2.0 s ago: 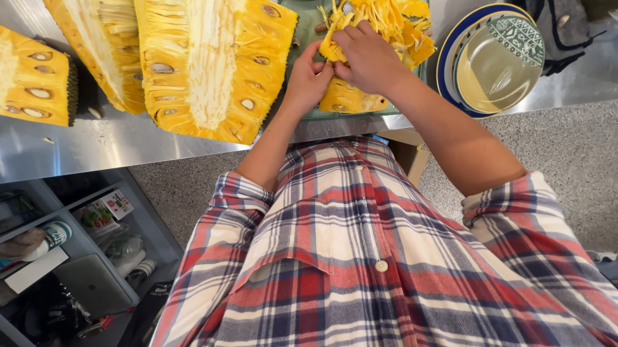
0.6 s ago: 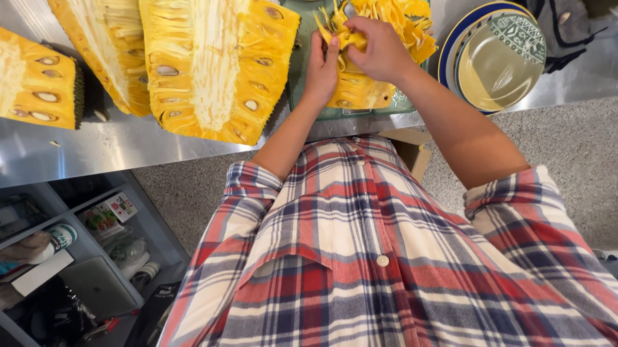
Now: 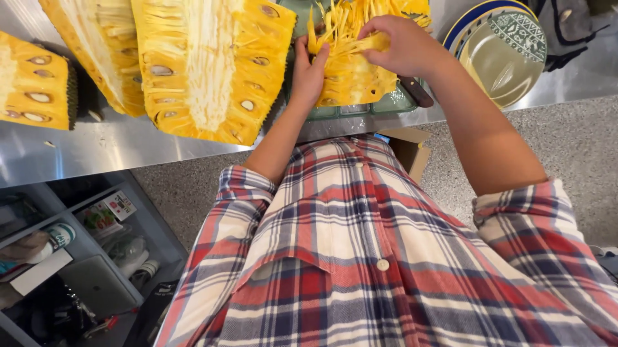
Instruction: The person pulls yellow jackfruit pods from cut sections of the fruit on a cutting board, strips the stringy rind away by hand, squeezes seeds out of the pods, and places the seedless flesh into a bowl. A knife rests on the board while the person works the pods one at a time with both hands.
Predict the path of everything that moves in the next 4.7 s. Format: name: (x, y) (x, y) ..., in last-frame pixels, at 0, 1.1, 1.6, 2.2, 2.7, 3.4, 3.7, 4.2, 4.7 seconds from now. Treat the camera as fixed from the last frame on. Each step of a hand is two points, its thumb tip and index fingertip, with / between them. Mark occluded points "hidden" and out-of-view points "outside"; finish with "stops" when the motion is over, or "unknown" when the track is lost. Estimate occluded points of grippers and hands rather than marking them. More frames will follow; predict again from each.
yellow jackfruit pod: (373, 43) (395, 37) (403, 43) (401, 39) (387, 39) (361, 42) (346, 34) (343, 42) (363, 41)
left hand: (325, 45)/(318, 34) (380, 62)/(392, 19) (395, 59)/(411, 8) (392, 48)/(400, 16) (366, 46)/(369, 22) (360, 48)/(365, 20) (343, 39)/(343, 11) (337, 40)/(340, 15) (355, 43)/(359, 18)
right hand: (366, 56)/(364, 36) (403, 45)/(404, 13) (400, 55)/(409, 25) (405, 51)/(414, 24) (395, 48)/(410, 22) (373, 63)/(381, 55) (409, 43)/(414, 41) (410, 40)/(417, 24) (415, 32)/(417, 11)

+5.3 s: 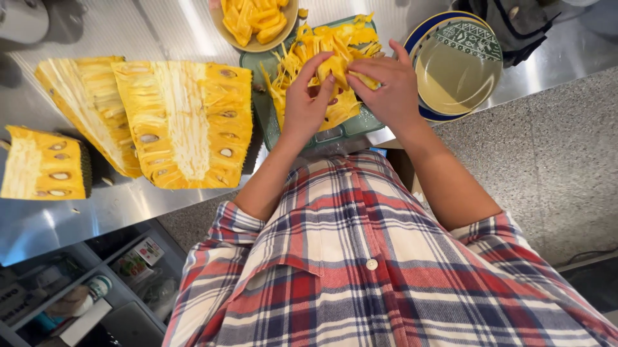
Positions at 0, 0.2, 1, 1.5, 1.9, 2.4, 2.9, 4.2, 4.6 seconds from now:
yellow jackfruit pod: (333, 70) (346, 69) (400, 83) (371, 77) (318, 60) (304, 58) (334, 51) (306, 76) (297, 75)
left hand: (334, 80)/(332, 57) (346, 80)/(345, 55) (400, 82)/(405, 62) (370, 72)/(373, 51) (314, 60)/(309, 38) (299, 62)/(293, 41) (326, 70)/(322, 56) (323, 76)/(324, 59) (311, 70)/(317, 63)
right hand: (350, 77)/(352, 70) (360, 75)/(361, 70) (446, 93)/(449, 89) (422, 87)/(425, 73) (375, 68)/(377, 64) (348, 58)/(342, 42) (335, 62)/(329, 42) (323, 79)/(323, 71) (323, 72)/(317, 61)

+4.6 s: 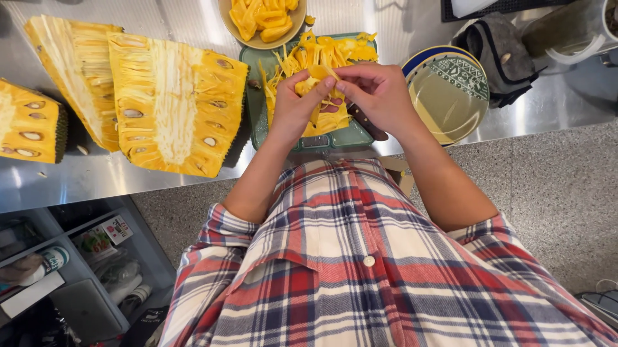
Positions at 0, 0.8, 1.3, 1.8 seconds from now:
yellow jackfruit pod: (315, 83) (303, 78) (281, 67) (307, 88)
left hand: (329, 81)/(335, 75) (315, 68)/(322, 70) (280, 57)/(287, 60) (323, 78)/(322, 88)
right hand: (340, 85)/(335, 74) (352, 79)/(351, 77) (380, 62)/(380, 64) (362, 74)/(360, 56)

